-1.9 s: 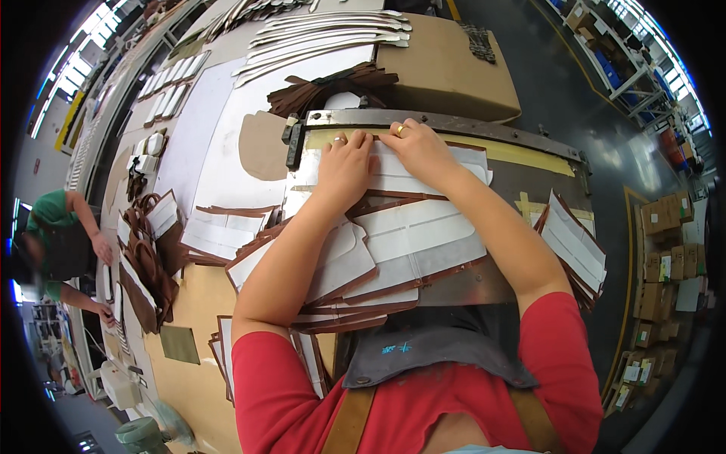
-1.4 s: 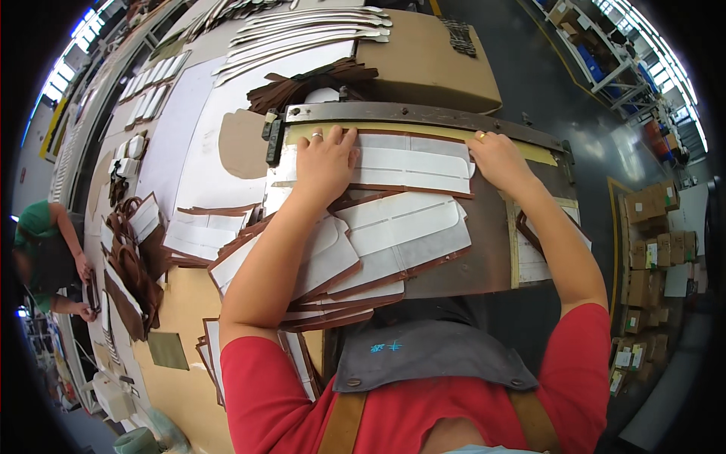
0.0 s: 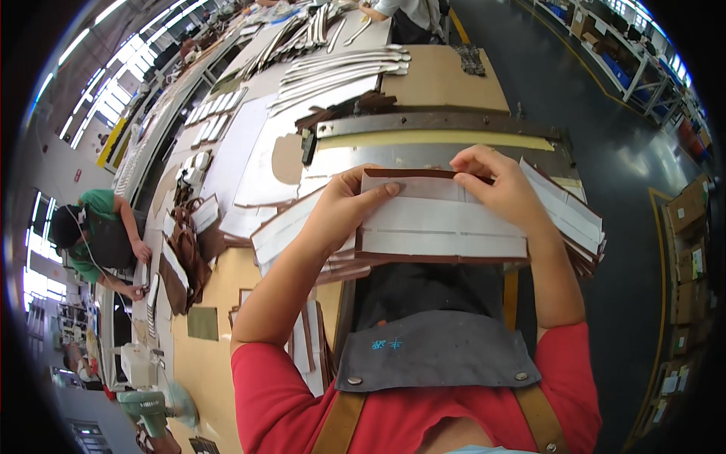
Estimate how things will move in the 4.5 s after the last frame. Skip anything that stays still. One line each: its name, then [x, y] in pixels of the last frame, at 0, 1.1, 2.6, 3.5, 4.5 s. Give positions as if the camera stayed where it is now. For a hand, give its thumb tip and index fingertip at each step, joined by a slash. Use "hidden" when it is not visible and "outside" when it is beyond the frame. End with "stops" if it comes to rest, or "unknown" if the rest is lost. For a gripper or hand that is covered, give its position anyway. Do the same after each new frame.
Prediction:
white panel with brown edges: [440, 218] [436, 240] [414, 215] [361, 200] [430, 244]
left hand: [394, 187]/[397, 176] [390, 210]/[388, 231] [365, 197]/[369, 207] [319, 200]/[319, 206] [332, 210]/[344, 199]
right hand: [459, 177]/[459, 167] [402, 217]/[403, 213] [391, 216]/[398, 203] [403, 269]/[406, 264] [488, 225]/[486, 216]

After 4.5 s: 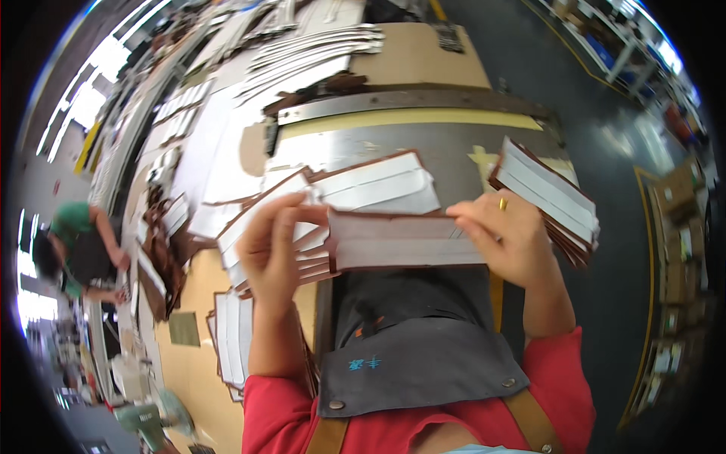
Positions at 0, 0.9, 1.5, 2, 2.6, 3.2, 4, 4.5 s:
white panel with brown edges: [406, 241] [557, 193] stops
white panel with brown edges: [372, 188] [378, 199] [405, 139] [385, 145] [384, 145] [386, 149] [392, 150] [386, 153]
left hand: [287, 211]/[302, 197] [329, 216]/[330, 196] [334, 197]/[333, 166] [354, 148]/[345, 126] [352, 148]/[347, 128] [344, 145]/[338, 129] [343, 144]/[337, 127] [341, 127]/[336, 108]
right hand: [473, 219]/[470, 209] [414, 157]/[414, 147] [455, 102]/[456, 102] [428, 132]/[427, 120] [428, 140]/[425, 124] [424, 136]/[422, 124] [415, 132]/[414, 121] [354, 111]/[356, 113]

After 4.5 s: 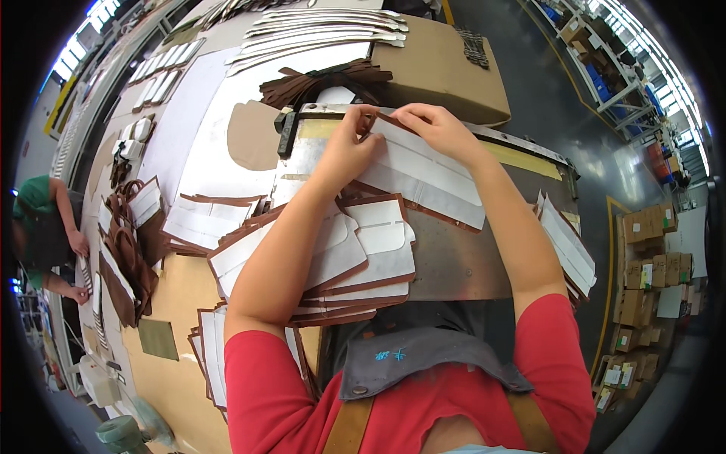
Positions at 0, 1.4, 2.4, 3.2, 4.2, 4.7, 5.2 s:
white panel with brown edges: [417, 173] [418, 155] [413, 158] [415, 155] [416, 159] stops
left hand: [378, 135]/[375, 110] [375, 162]/[380, 155] [379, 161]/[382, 138] [379, 159]/[379, 134] [384, 164]/[386, 141] [371, 152]/[370, 127] [372, 154]/[358, 132]
right hand: [400, 123]/[398, 123] [461, 162]/[460, 154] [404, 132]/[397, 123] [454, 156]/[455, 148] [448, 158]/[445, 142] [388, 139]/[376, 129] [464, 154]/[466, 150]

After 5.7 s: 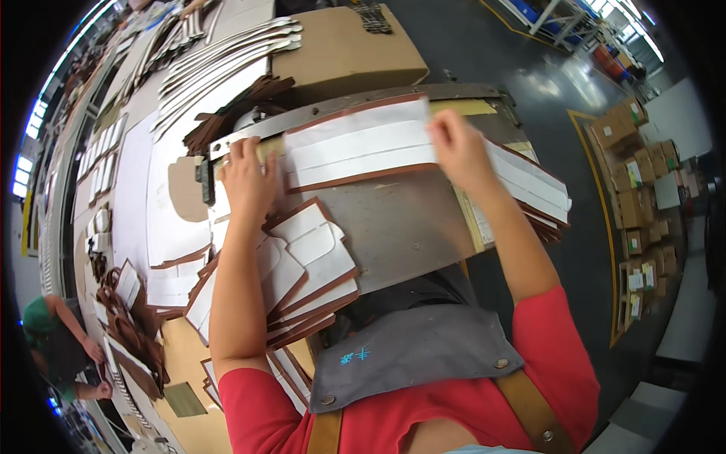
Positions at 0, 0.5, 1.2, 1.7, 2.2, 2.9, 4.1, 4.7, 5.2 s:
white panel with brown edges: [361, 143] [518, 172] stops
white panel with brown edges: [247, 278] [247, 278] [251, 279] [332, 153] [339, 150] [337, 156] [339, 159] [333, 174] [349, 94]
left hand: [271, 153]/[257, 140] [290, 136]/[278, 121] [265, 107]/[257, 90] [296, 166]/[291, 145] [303, 162]/[297, 140] [301, 166]/[296, 150] [282, 151]/[268, 137] [290, 144]/[281, 123] [292, 138]/[276, 110]
right hand: [436, 127]/[444, 129] [570, 177]/[575, 181] [264, 218]/[269, 209] [394, 114]/[400, 112] [386, 138]/[381, 118] [386, 145]/[382, 125] [352, 136]/[354, 126] [300, 129]/[305, 129] [400, 95]/[395, 102]

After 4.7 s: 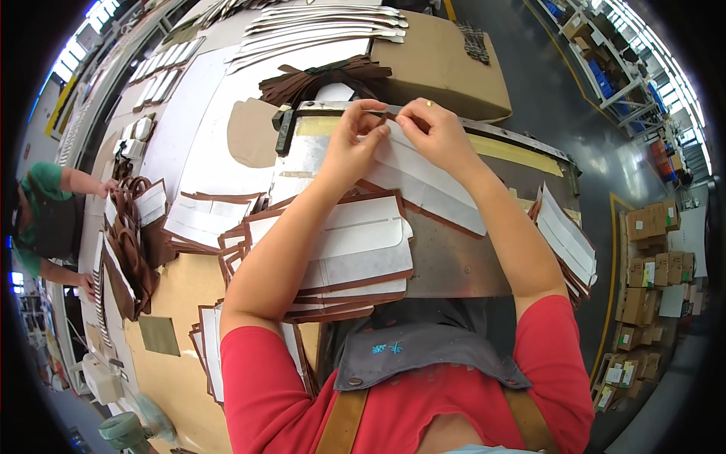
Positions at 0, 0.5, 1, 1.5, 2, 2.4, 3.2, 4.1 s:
white panel with brown edges: [422, 176] [456, 110] [413, 150] [413, 152] [415, 159] [416, 158] [414, 163] [431, 153]
left hand: [386, 131]/[383, 108] [394, 127]/[391, 95] [386, 163]/[383, 142] [391, 162]/[384, 134] [392, 166]/[387, 137] [391, 167]/[390, 140] [374, 149]/[364, 124] [357, 136]/[343, 106]
right hand: [402, 122]/[405, 123] [497, 130]/[489, 134] [457, 160]/[456, 146] [457, 155]/[455, 136] [459, 160]/[455, 147] [449, 152]/[446, 138] [414, 138]/[404, 128] [502, 155]/[506, 158]

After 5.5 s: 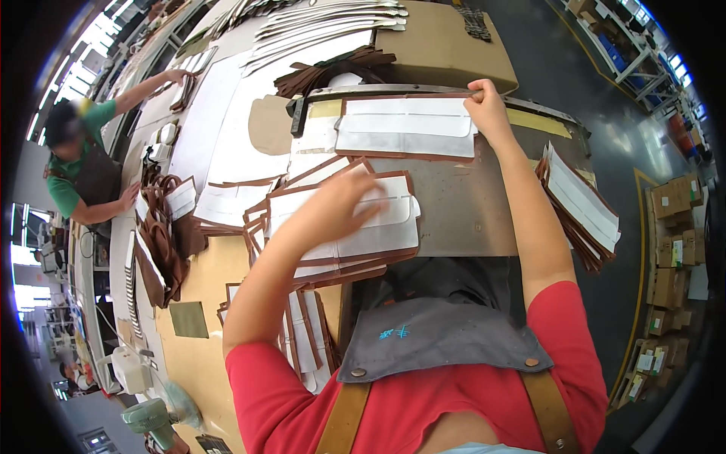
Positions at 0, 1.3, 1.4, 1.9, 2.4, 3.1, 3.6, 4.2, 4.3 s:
white panel with brown edges: [406, 127] [418, 132] [415, 128] [411, 127] [412, 137] [410, 129] [434, 71] [411, 125] [411, 124]
left hand: [383, 208]/[379, 197] [382, 137]/[379, 116] [382, 132]/[381, 112] [369, 121]/[354, 96] [371, 122]/[358, 101] [363, 103]/[355, 85] [373, 99]/[364, 69] [392, 149]/[391, 121] [394, 151]/[392, 121]
right hand: [464, 101]/[470, 88] [461, 133]/[460, 118] [464, 132]/[462, 117] [407, 109]/[400, 96] [419, 113]/[422, 107] [437, 97]/[432, 108] [465, 90]/[458, 98] [440, 162]/[426, 153] [448, 157]/[432, 148]

